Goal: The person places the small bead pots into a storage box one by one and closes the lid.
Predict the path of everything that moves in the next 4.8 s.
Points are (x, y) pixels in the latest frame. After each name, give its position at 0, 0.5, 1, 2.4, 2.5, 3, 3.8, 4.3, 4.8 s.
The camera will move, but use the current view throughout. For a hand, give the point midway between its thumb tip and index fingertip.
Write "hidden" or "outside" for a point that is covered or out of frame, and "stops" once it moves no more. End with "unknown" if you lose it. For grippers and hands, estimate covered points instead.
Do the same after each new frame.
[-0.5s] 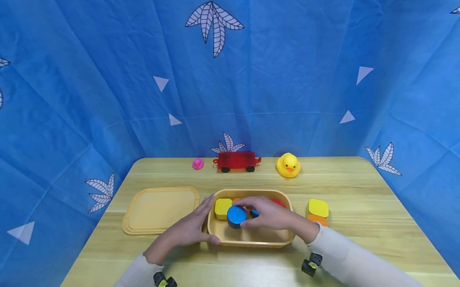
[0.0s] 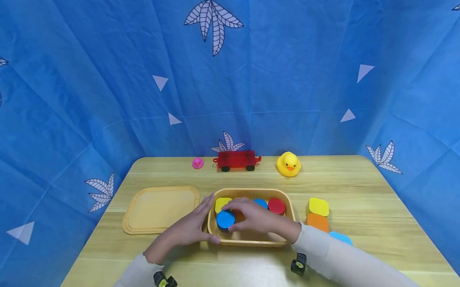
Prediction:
right hand: (226, 218) (225, 223) (225, 224) (265, 206) (269, 205) (294, 196) (312, 199) stops

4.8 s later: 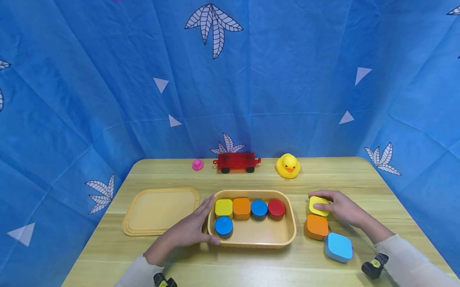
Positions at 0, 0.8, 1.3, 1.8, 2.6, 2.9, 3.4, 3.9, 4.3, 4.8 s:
square yellow bead pot: (318, 206) (314, 202) (292, 201) (262, 214) (242, 231) stops
right hand: (311, 198) (310, 191) (288, 190) (258, 204) (239, 221) (240, 225) (242, 222) (257, 214) (273, 210) (297, 211)

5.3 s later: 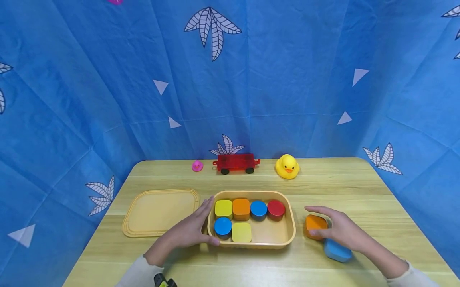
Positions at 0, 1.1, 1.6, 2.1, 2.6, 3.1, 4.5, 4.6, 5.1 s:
square orange bead pot: (316, 227) (312, 217) (297, 211) (272, 221) (265, 228) (262, 229) stops
right hand: (306, 219) (304, 214) (289, 208) (266, 218) (260, 226) (258, 229) (282, 215) (286, 214) (309, 218)

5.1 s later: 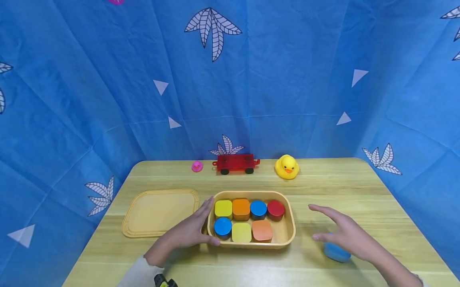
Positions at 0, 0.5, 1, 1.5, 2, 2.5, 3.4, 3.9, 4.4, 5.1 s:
square light blue bead pot: (336, 252) (336, 252) (337, 246) (333, 243) (323, 231) (307, 220) (287, 219) (281, 224) (280, 225) (279, 228)
right hand: (309, 218) (323, 234) (329, 243) (325, 238) (318, 226) (301, 216) (282, 216) (276, 224) (276, 226) (276, 221)

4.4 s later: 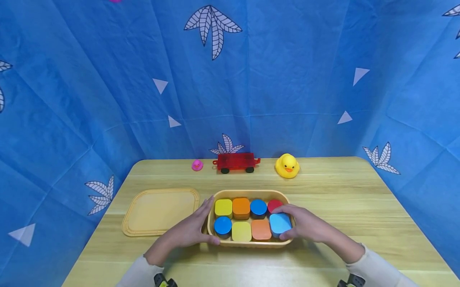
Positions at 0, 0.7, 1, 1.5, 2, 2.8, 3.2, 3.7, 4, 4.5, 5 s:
beige storage box lid: (162, 212) (162, 212) (162, 212) (162, 212) (162, 212) (162, 212) (160, 212) (152, 206) (154, 199) (178, 191) (217, 193)
right hand: (276, 225) (276, 220) (274, 211) (229, 211) (188, 217) (184, 219) (183, 218) (178, 214) (186, 204) (221, 192) (262, 182)

